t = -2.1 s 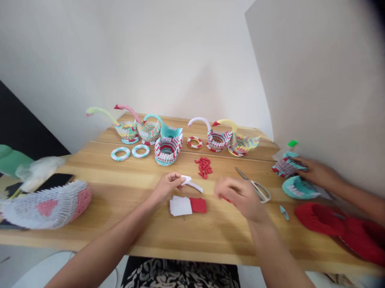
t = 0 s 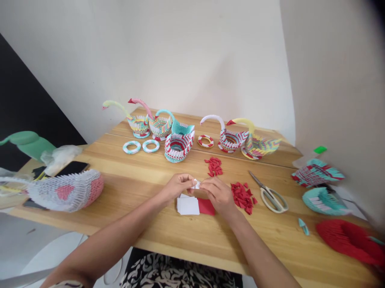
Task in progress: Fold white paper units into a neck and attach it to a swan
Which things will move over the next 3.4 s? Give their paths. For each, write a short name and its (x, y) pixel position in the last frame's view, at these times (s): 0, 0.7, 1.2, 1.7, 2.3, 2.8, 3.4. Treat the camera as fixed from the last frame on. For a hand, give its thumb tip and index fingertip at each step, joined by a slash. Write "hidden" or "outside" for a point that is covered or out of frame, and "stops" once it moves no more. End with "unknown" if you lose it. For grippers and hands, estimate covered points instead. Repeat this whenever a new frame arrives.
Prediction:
left hand: (200, 182)/(194, 186) (200, 184)/(196, 187) (201, 186)/(198, 187) (200, 185)/(197, 189) (201, 190)/(201, 191) (200, 190)/(201, 192) (200, 185)/(197, 188)
right hand: (204, 188)/(197, 189) (205, 185)/(201, 189) (203, 186)/(201, 183) (203, 183)/(200, 183) (204, 183)/(206, 191) (204, 183)/(206, 191) (205, 179)/(204, 186)

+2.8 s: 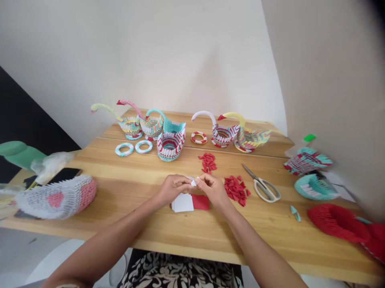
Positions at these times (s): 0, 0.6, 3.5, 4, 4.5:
small folded white paper unit: (193, 182) (195, 179) hidden hidden (201, 181)
left hand: (192, 186)/(193, 188) (192, 182)/(190, 185) (130, 135)/(114, 126) (124, 136)/(104, 131) (150, 136)/(142, 120)

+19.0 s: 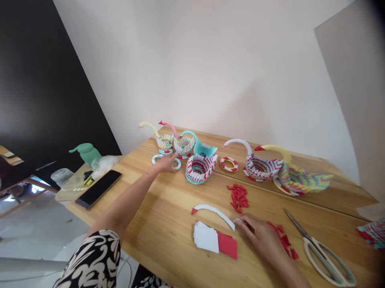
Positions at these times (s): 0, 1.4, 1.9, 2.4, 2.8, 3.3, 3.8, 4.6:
small folded white paper unit: (236, 221) (237, 221) (237, 220) (238, 213) (225, 215) (217, 204) (217, 210) (214, 212)
right hand: (238, 221)/(237, 227) (239, 221)/(240, 229) (239, 221)/(240, 226) (240, 213)/(242, 224) (226, 212)/(231, 224) (229, 207)/(221, 200) (221, 211)/(219, 203) (219, 215)/(213, 215)

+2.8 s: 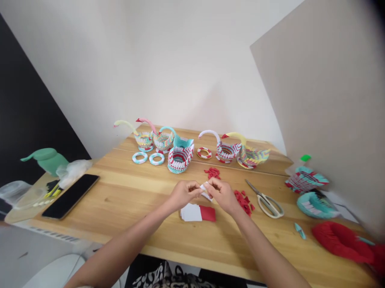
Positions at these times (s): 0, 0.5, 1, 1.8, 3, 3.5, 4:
small folded white paper unit: (204, 187) (197, 181) (198, 187) stops
left hand: (203, 192)/(200, 197) (198, 183)/(193, 189) (196, 191)/(198, 191) (199, 189)/(194, 195) (197, 187)/(197, 190) (193, 185)/(190, 189) (197, 189)/(193, 193)
right hand: (204, 184)/(209, 193) (206, 181)/(200, 179) (201, 187)/(198, 182) (199, 189)/(195, 191) (201, 187)/(198, 190) stops

